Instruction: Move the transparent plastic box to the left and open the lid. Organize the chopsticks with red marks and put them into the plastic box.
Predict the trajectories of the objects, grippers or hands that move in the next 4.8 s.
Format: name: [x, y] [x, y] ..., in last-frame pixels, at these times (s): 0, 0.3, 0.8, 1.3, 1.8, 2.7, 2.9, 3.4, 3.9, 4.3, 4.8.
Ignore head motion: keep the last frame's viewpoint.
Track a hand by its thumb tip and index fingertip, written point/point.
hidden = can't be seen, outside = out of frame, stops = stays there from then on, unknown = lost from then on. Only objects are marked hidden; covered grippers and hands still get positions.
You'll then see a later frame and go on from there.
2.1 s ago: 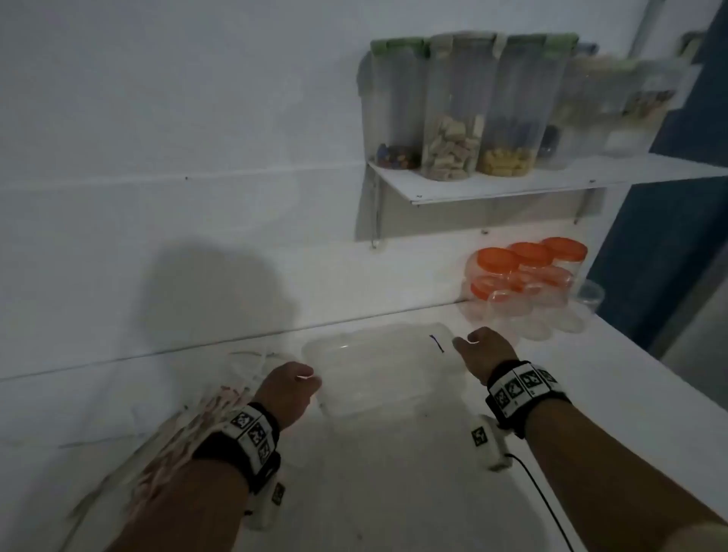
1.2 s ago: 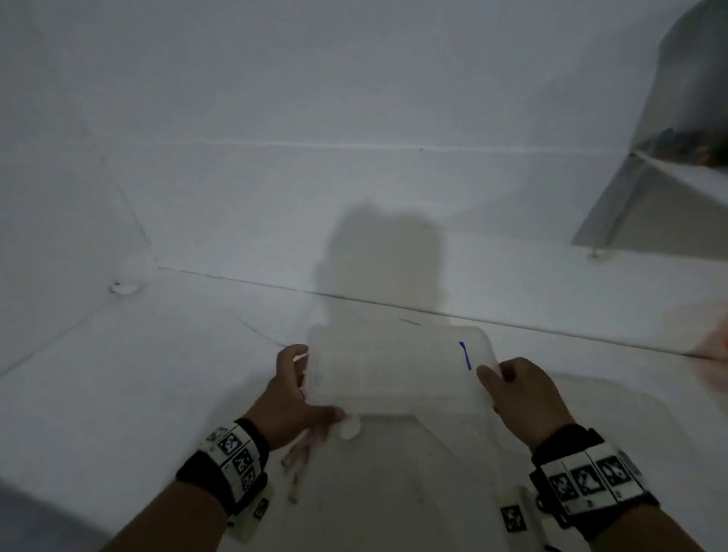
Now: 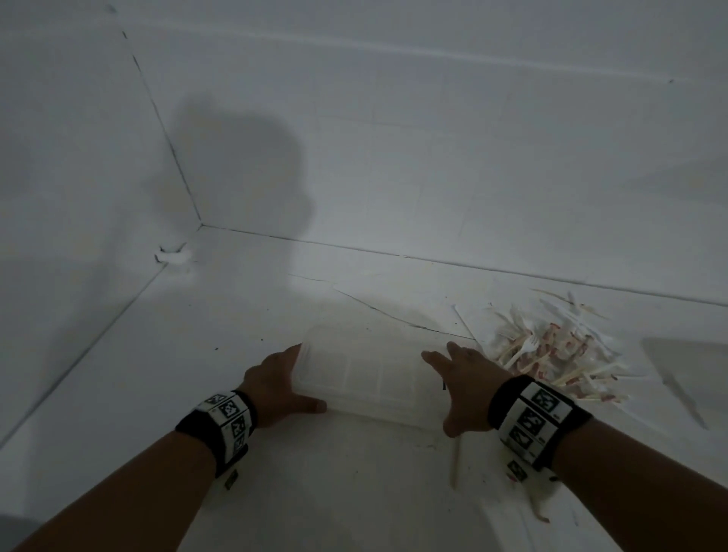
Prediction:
transparent plastic box with white slotted tray: [371, 385] [373, 386] [379, 389] [368, 395] [397, 398] stops
transparent lid with blue mark: [373, 369] [374, 371] [388, 322] [389, 329] stops
bundle of red-marked chopsticks: [532, 359] [532, 359] [532, 359] [532, 359] [532, 359] [520, 376] [520, 376] [515, 377] [521, 373] [507, 370] [486, 365]
left hand: [330, 409]/[313, 343] [329, 406]/[310, 346] [326, 409]/[309, 357] [317, 411]/[296, 364] [367, 381]/[373, 339] [544, 417]/[527, 416] [519, 387]/[513, 394] [542, 426]/[508, 411] [516, 394]/[521, 415] [517, 401]/[518, 414] [514, 391]/[518, 389]
right hand: [445, 432]/[425, 348] [447, 426]/[427, 350] [477, 322]/[469, 327] [467, 333]/[462, 321] [572, 366]/[567, 364] [574, 397]/[555, 382] [584, 376]/[570, 371] [576, 376]/[564, 355] [590, 364]/[584, 358] [602, 382]/[594, 379] [592, 361]/[612, 376]

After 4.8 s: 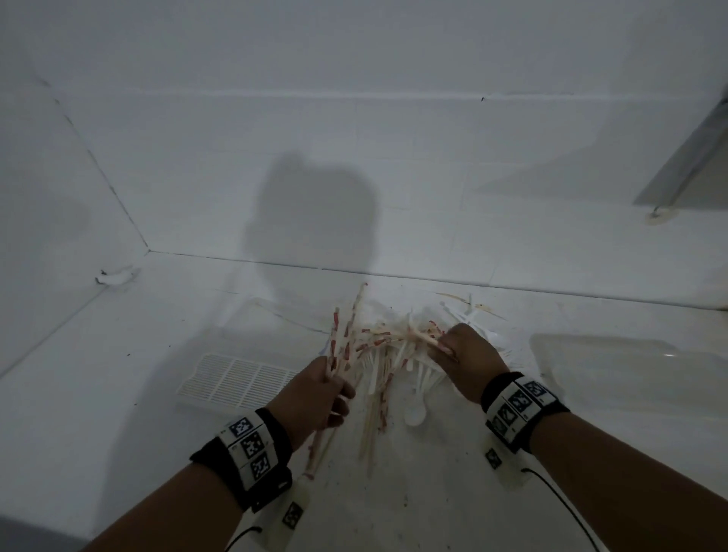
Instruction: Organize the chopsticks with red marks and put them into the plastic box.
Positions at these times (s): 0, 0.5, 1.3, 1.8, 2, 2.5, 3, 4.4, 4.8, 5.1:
bundle of red-marked chopsticks: [339, 359] [402, 325] [443, 376] [462, 386] [443, 380] [274, 356] [259, 384] [233, 376] stops
second bundle of red-marked chopsticks: [381, 353] [381, 353] [381, 353] [381, 353] [381, 353] [381, 353] [373, 353] [393, 361] [400, 358] [416, 334]
left hand: [338, 377]/[346, 376] [402, 354]/[412, 342] [453, 429]/[454, 391] [458, 422]/[467, 402] [440, 412]/[442, 416] [256, 370]/[254, 366] [235, 386]/[248, 374] [374, 377]/[367, 387] [387, 379]/[392, 387] [350, 359]/[347, 362]
right hand: [429, 350]/[441, 363] [402, 314]/[390, 325] [426, 378]/[418, 365] [426, 384]/[433, 393] [423, 383]/[432, 381] [367, 378]/[371, 383] [365, 401]/[393, 376] [387, 408]/[390, 413] [385, 390]/[387, 398] [417, 355]/[410, 361]

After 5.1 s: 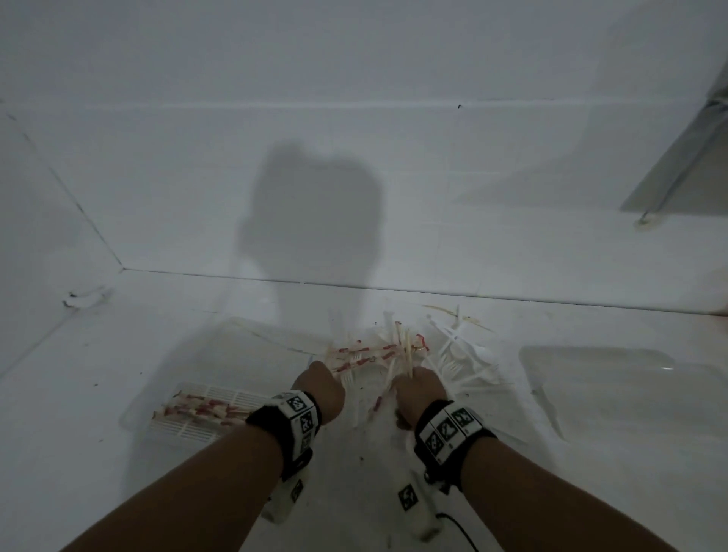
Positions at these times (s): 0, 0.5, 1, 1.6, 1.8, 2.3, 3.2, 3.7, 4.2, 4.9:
second bundle of red-marked chopsticks: [398, 356] [393, 344] [390, 313] [362, 323] [373, 299] [410, 296] [347, 355] [294, 413] [274, 403] [200, 399]
left hand: [330, 385]/[327, 387] [335, 386]/[327, 380] [333, 382]/[329, 390] [329, 346]/[328, 359] [344, 335]/[338, 344] [348, 341]/[342, 347] [308, 415]/[313, 380] [309, 434]/[309, 394] [280, 393]/[284, 402] [126, 396]/[126, 388]
right hand: [400, 377]/[394, 383] [399, 362]/[427, 347] [386, 338]/[393, 335] [378, 338]/[388, 352] [384, 303]/[392, 321] [405, 308]/[414, 327] [323, 355]/[318, 381] unknown

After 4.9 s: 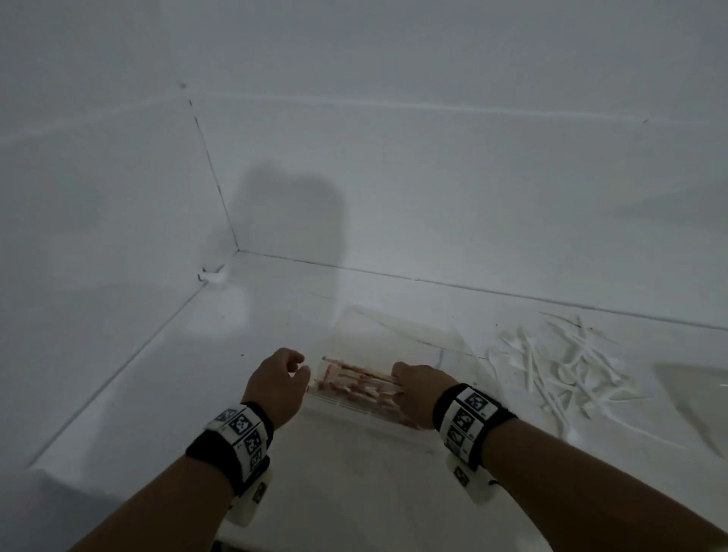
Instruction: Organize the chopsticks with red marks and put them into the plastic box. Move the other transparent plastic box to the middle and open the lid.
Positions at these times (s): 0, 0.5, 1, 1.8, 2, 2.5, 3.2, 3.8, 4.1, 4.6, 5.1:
transparent lid with blue mark: [398, 341] [398, 341] [398, 341] [391, 334] [387, 317] [382, 359] [376, 374] [375, 379] [376, 377] [379, 377] [367, 370]
left hand: [307, 367]/[301, 360] [348, 384]/[358, 370] [352, 350]/[350, 351] [328, 314]/[329, 314] [311, 316]/[320, 302] [308, 351]/[310, 334] [302, 371]/[307, 348] [302, 376]/[307, 353] [340, 384]/[341, 333] [351, 409]/[345, 347] [369, 388]/[360, 333]
right hand: [395, 393]/[399, 380] [381, 407]/[391, 386] [422, 354]/[419, 358] [454, 345]/[458, 343] [463, 347]/[463, 334] [460, 379]/[462, 370] [460, 394]/[457, 384] [456, 402]/[460, 395] [409, 394]/[437, 356] [399, 406]/[440, 364] [441, 401]/[464, 380]

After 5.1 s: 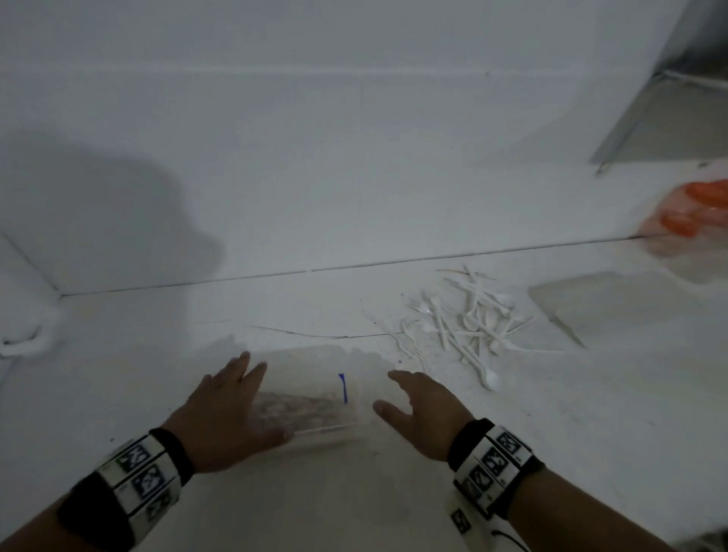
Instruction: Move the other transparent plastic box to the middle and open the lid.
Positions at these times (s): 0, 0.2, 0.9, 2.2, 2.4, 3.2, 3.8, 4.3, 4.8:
second transparent plastic box with white slotted tray: [614, 311] [614, 311] [623, 312] [487, 450] [488, 463] [491, 464] [484, 465] [483, 476] [509, 471]
plain transparent lid: [614, 298] [614, 298] [624, 298] [494, 434] [496, 448] [501, 442] [491, 438] [490, 429] [644, 370]
left hand: [293, 427]/[264, 359] [404, 372]/[392, 357] [601, 318]/[577, 325] [465, 487]/[385, 429] [477, 532]/[377, 434] [462, 529]/[375, 431] [455, 526]/[370, 433] [454, 528]/[374, 431] [494, 508]/[458, 433]
right hand: [374, 403]/[388, 368] [499, 373]/[503, 365] [681, 293]/[692, 293] [551, 421]/[560, 400] [551, 433]/[564, 415] [577, 405]/[581, 411] [568, 396]/[551, 405] [565, 392]/[552, 384] outside

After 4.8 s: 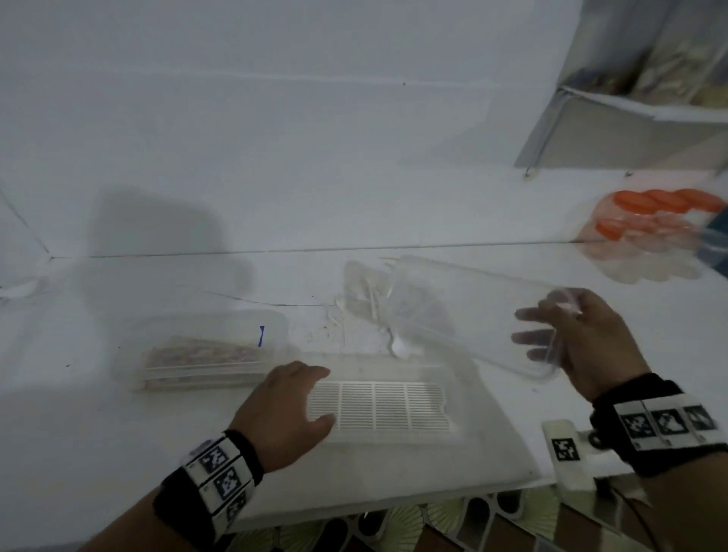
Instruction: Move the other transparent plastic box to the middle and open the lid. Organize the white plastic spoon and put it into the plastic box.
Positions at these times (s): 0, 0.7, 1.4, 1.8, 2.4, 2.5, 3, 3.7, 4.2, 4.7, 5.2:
second transparent plastic box with white slotted tray: [381, 406] [388, 397] [401, 402] stops
plain transparent lid: [475, 315] [530, 348] [528, 319] stops
bunch of white plastic spoons: [396, 338] [396, 338] [396, 338] [392, 335] [405, 334] [399, 314] [351, 285] [404, 293] [377, 281] [384, 286] [353, 249]
second bunch of white plastic spoons: [420, 288] [420, 288] [420, 288] [420, 288] [424, 304] [425, 308] [430, 308] [438, 293] [458, 258] [413, 276] [421, 253]
left hand: [338, 415]/[328, 362] [438, 414]/[452, 406] [392, 317]/[392, 319] [386, 321]/[398, 324] [403, 323]/[406, 322] [403, 307]/[401, 307] [358, 288]/[350, 294] [403, 292]/[398, 291] [383, 280]/[373, 284] [393, 292]/[384, 295] [364, 256]/[357, 264]
right hand: [544, 302]/[550, 300] [540, 399]/[531, 380] [504, 323]/[502, 323] [451, 303]/[451, 306] [442, 314]/[445, 316] [445, 309]/[449, 308] [442, 298]/[442, 302] [444, 281]/[447, 284] [468, 233]/[456, 229] [421, 285]/[429, 285] [427, 252]/[427, 257]

